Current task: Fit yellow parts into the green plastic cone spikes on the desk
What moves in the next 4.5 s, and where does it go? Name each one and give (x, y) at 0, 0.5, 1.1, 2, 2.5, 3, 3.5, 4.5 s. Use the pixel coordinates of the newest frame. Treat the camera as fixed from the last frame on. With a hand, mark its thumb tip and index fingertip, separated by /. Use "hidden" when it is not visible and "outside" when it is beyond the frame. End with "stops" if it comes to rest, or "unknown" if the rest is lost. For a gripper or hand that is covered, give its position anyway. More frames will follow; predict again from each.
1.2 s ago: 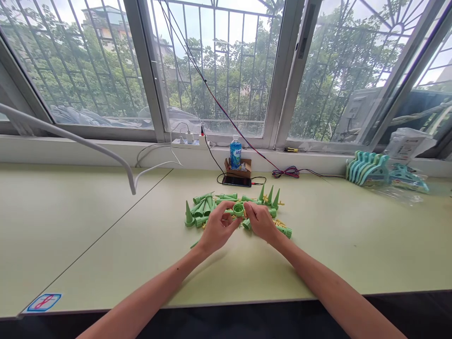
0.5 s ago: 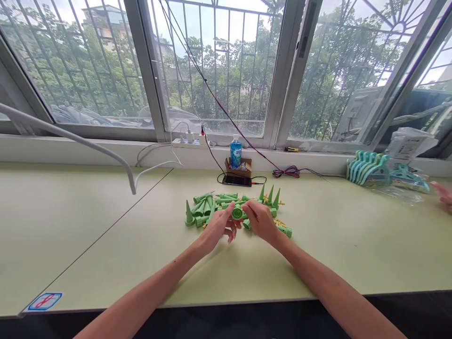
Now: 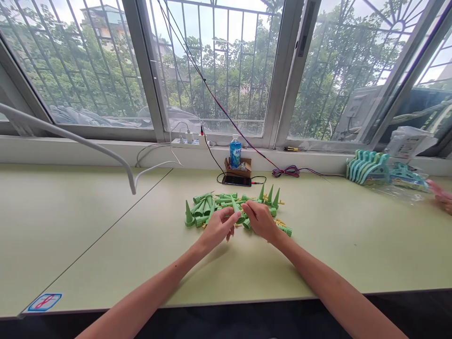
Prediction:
green plastic cone spike: (236, 208) (238, 207) (237, 205) (241, 223) (236, 211) (237, 209) (235, 205) (240, 216)
left hand: (242, 214)/(234, 224) (244, 218)/(242, 216) (238, 209)/(236, 207) (241, 210)/(237, 215) (242, 215)/(239, 209) (234, 201)/(236, 216) (246, 216)/(238, 219) (239, 207)/(236, 224)

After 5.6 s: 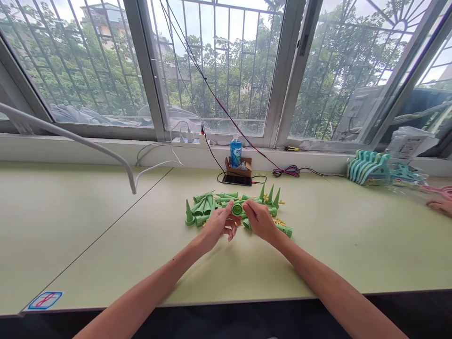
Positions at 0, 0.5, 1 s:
left hand: (235, 201)/(239, 220) (242, 211)/(238, 218) (241, 213)/(240, 210)

